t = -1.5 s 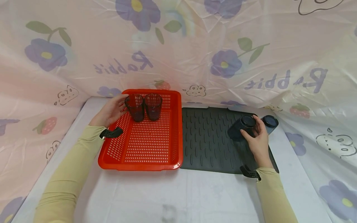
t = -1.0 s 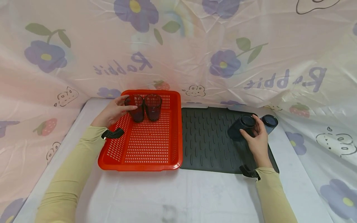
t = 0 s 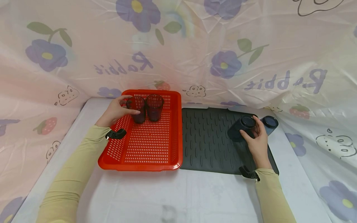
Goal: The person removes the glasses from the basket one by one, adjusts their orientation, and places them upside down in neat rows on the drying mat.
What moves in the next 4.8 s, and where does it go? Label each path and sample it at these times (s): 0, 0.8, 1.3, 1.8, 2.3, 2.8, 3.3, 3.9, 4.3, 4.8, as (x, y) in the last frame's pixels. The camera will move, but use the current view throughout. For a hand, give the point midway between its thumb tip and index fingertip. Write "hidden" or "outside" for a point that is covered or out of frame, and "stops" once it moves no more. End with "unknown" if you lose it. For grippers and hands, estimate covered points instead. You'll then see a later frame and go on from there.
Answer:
dark translucent glass: (137, 110) (139, 117) (139, 120) (139, 123) (139, 125) (139, 128) (140, 126) (142, 120) (144, 116) (148, 114)
left hand: (136, 103) (138, 111) (138, 114) (138, 117) (138, 120) (138, 123) (138, 120) (137, 115) (137, 113) (138, 110)

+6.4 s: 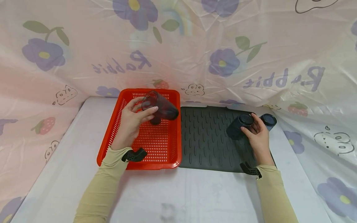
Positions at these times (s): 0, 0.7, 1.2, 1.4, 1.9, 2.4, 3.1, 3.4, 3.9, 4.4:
dark translucent glass: (160, 107) (167, 106) (172, 107) (175, 107) (181, 109) (186, 111) (193, 115) (194, 115) stops
left hand: (151, 102) (158, 102) (163, 102) (165, 103) (171, 104) (176, 106) (183, 109) (183, 110) stops
right hand: (250, 120) (252, 120) (257, 115) (258, 114) (251, 111) (238, 111) (223, 112) (220, 112) (216, 113) (211, 115)

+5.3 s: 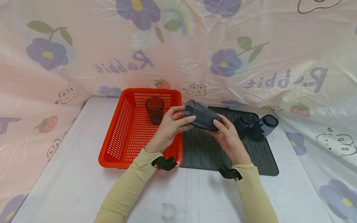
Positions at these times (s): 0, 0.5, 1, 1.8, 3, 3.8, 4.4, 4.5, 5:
dark translucent glass: (202, 116) (206, 116) (209, 116) (213, 119) (222, 122) (222, 125) stops
left hand: (190, 111) (191, 113) (191, 115) (176, 113) (140, 103) (134, 99) (134, 96) (135, 95) (139, 95)
right hand: (214, 117) (219, 115) (222, 116) (228, 118) (232, 117) stops

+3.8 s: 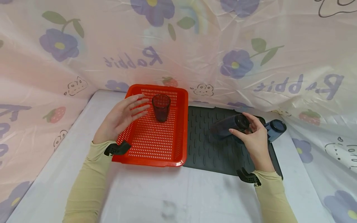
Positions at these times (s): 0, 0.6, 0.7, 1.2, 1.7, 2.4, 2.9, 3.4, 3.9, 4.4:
left hand: (142, 95) (142, 92) (143, 91) (147, 91) (150, 92) (157, 93) (159, 96) (160, 98) (160, 99) (161, 101)
right hand: (240, 120) (239, 120) (240, 120) (239, 121) (238, 121) (237, 121) (234, 121) stops

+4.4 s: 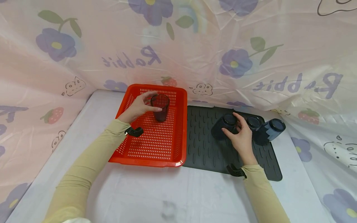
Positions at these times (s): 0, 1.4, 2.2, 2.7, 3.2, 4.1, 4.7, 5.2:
dark translucent glass: (160, 108) (159, 116) (156, 126) (155, 126) (154, 125) (154, 113) (161, 108) (170, 107)
left hand: (160, 100) (160, 110) (157, 121) (155, 118) (155, 118) (149, 105) (152, 100) (159, 100)

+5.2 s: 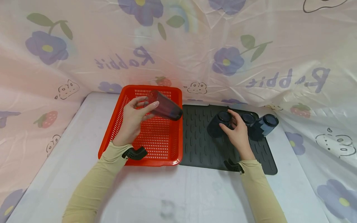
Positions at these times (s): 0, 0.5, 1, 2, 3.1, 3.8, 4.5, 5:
dark translucent glass: (165, 106) (173, 105) (178, 107) (189, 110) (197, 114) (199, 115) (206, 113) (211, 114)
left hand: (153, 100) (160, 99) (163, 100) (174, 104) (181, 107) (183, 110) (182, 110) (166, 103)
right hand: (227, 117) (228, 117) (228, 115) (224, 113) (214, 116) (213, 115) (224, 109) (228, 109)

